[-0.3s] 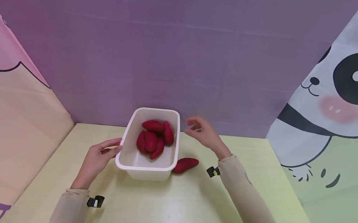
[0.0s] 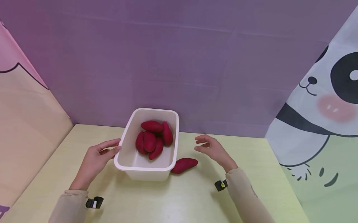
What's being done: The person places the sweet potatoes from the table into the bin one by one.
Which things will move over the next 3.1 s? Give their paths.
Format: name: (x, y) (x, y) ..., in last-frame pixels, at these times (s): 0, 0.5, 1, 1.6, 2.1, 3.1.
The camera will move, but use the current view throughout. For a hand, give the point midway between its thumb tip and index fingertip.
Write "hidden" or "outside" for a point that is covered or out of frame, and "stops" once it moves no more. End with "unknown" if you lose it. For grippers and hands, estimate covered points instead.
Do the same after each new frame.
red sweet potato: (184, 165) (184, 165) (184, 165) (186, 165) (197, 144) (149, 109)
right hand: (189, 143) (191, 158) (186, 162) (189, 161) (200, 142) (157, 107)

